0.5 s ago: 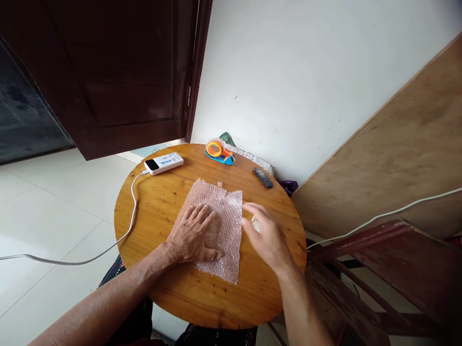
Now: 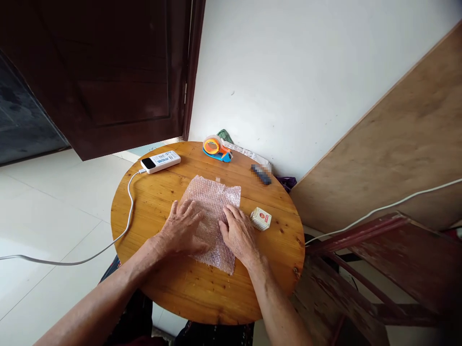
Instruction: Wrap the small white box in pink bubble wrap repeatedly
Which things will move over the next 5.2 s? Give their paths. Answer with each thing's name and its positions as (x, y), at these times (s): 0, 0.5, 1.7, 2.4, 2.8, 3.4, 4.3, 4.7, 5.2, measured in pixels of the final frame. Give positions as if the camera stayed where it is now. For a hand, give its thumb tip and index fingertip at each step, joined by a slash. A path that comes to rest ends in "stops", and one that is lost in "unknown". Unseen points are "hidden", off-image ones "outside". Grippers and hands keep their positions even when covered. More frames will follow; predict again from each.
pink bubble wrap sheet: (210, 223) (207, 222) (206, 222) (215, 208) (214, 206) (215, 211) (210, 205) (204, 205) (210, 202)
small white box with red print: (261, 218) (259, 218) (211, 216) (212, 215) (212, 214) (212, 220) hidden hidden hidden
left hand: (209, 247)/(207, 214) (226, 272)/(224, 235) (191, 255)/(194, 245) (200, 211)/(202, 215) (205, 208)/(207, 198) (206, 215)/(206, 215) (204, 214)/(202, 213) (180, 210)/(176, 205) (203, 216)/(205, 217)
right hand: (223, 221)/(219, 208) (255, 222)/(258, 205) (213, 224)/(213, 205) (226, 222)/(223, 204) (224, 213)/(226, 217) (224, 219)/(228, 224) (212, 227)/(207, 224) (206, 226)/(204, 224) (208, 224)/(204, 211)

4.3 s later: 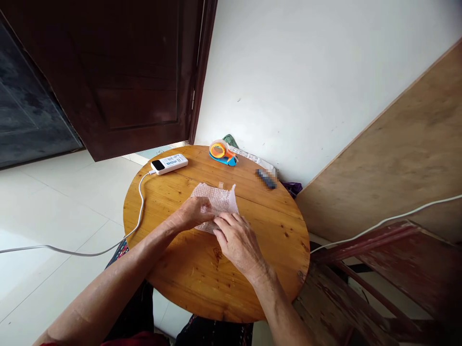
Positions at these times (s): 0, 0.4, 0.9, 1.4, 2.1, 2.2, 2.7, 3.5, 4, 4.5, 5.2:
pink bubble wrap sheet: (215, 207) (209, 206) (215, 204) (224, 213) (224, 214) (225, 214) (221, 209) (217, 210) (220, 210) (224, 210) (218, 224)
left hand: (209, 214)/(207, 214) (187, 210)/(182, 205) (209, 216)/(210, 217) (211, 222)/(216, 227) (212, 223)/(219, 225) (213, 224)/(220, 224) (219, 226)/(220, 228) (214, 225)/(219, 216) (214, 228)/(226, 216) (214, 226)/(218, 214) (209, 232)/(220, 218)
right hand: (217, 227)/(212, 224) (211, 227)/(209, 224) (213, 225)/(209, 211) (238, 219)/(233, 211) (231, 220)/(230, 212) (231, 220)/(230, 214) (222, 209)/(224, 207) (229, 218)/(224, 198) (219, 204)/(224, 203) (222, 210)/(223, 207) (221, 226)/(220, 221)

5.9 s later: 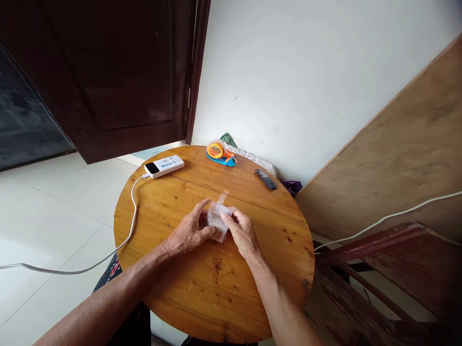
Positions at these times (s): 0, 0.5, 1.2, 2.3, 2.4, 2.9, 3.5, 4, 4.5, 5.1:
pink bubble wrap sheet: (218, 220) (213, 225) (211, 226) stops
left hand: (212, 228)/(209, 199) (213, 227)/(208, 201) (210, 226)/(209, 200) (210, 224)/(211, 211) (208, 228)/(211, 215) (211, 225)/(210, 215) (207, 225)/(209, 215) (209, 226)/(210, 214) (209, 226)/(209, 214) (190, 214)/(196, 205)
right hand: (221, 213)/(219, 216) (216, 218)/(214, 220) (216, 212)/(215, 219) (218, 213)/(212, 216) (218, 213)/(212, 215) (218, 227)/(208, 218) (217, 227)/(209, 228) (217, 227)/(212, 230) (220, 229)/(209, 226) (228, 222)/(225, 218)

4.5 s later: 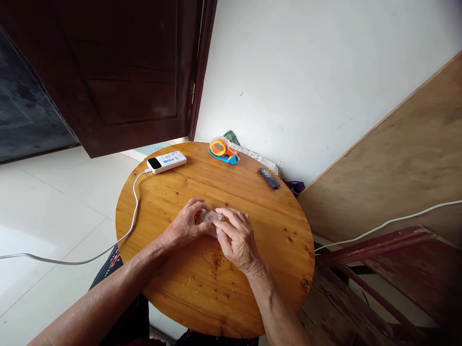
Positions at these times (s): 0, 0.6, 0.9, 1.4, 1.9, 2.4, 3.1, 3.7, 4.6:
pink bubble wrap sheet: (210, 221) (210, 222) (210, 220) (211, 221) (210, 220) (207, 216) (212, 219) (211, 218) (217, 209)
left hand: (210, 223)/(210, 212) (192, 210)/(198, 202) (197, 213)/(200, 204) (205, 225)/(209, 208) (208, 225)/(211, 209) (211, 220)/(209, 208) (208, 214)/(207, 203) (202, 210)/(202, 208) (208, 215)/(203, 214)
right hand: (221, 227)/(210, 223) (230, 220)/(226, 216) (226, 219)/(226, 209) (218, 199)/(219, 205) (218, 201)/(220, 204) (217, 226)/(209, 221) (229, 222)/(222, 215) (222, 224)/(220, 211) (227, 184)/(224, 187)

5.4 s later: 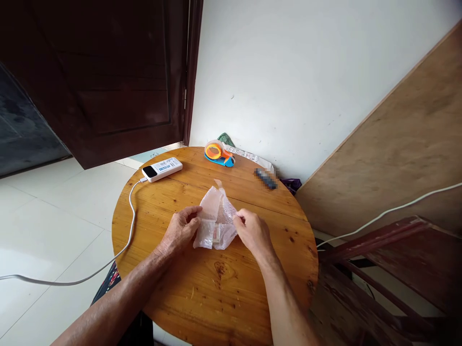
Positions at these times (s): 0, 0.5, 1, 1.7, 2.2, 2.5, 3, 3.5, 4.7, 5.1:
pink bubble wrap sheet: (216, 220) (219, 221) (213, 216) (213, 237) (209, 237) (208, 238) (208, 238) (209, 232) (209, 236) (207, 236)
small white box with red print: (214, 234) (214, 234) (214, 234) (214, 234) (214, 234) (211, 231) (269, 230) (270, 230) (267, 226) (223, 218)
left hand: (203, 218)/(203, 209) (202, 222)/(202, 224) (189, 209)/(187, 200) (191, 209)/(191, 208) (188, 235)/(187, 231) (206, 257)/(211, 215) (207, 274)/(218, 238) unknown
right hand: (235, 215)/(232, 223) (230, 214)/(228, 213) (241, 214)/(239, 216) (218, 275)/(212, 283) (220, 242)/(221, 228) (215, 237)/(213, 220) (270, 232)/(276, 217) (195, 221)/(195, 224) (256, 224)/(263, 209) (222, 219)/(223, 213)

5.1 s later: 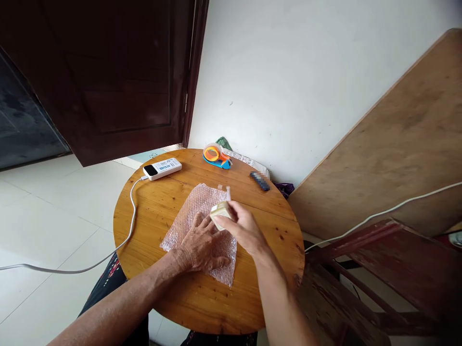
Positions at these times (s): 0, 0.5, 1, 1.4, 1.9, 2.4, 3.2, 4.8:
pink bubble wrap sheet: (205, 233) (208, 221) (211, 229) (211, 229) (211, 229) (220, 214) (218, 213) (215, 211)
small white box with red print: (222, 214) (222, 220) (215, 221) (213, 221) (213, 223) (219, 222) hidden hidden
left hand: (229, 263)/(231, 230) (205, 259)/(206, 225) (213, 256)/(205, 214) (205, 249)/(203, 214) (182, 253)/(189, 255) (203, 214)/(205, 219) (208, 216)/(208, 218) (189, 215)/(187, 213)
right hand: (220, 216)/(221, 211) (217, 223)/(219, 216) (214, 231)/(212, 210) (215, 230)/(213, 217) (214, 231)/(213, 214) (227, 215)/(219, 207) (219, 218)/(222, 225) (210, 225)/(207, 227)

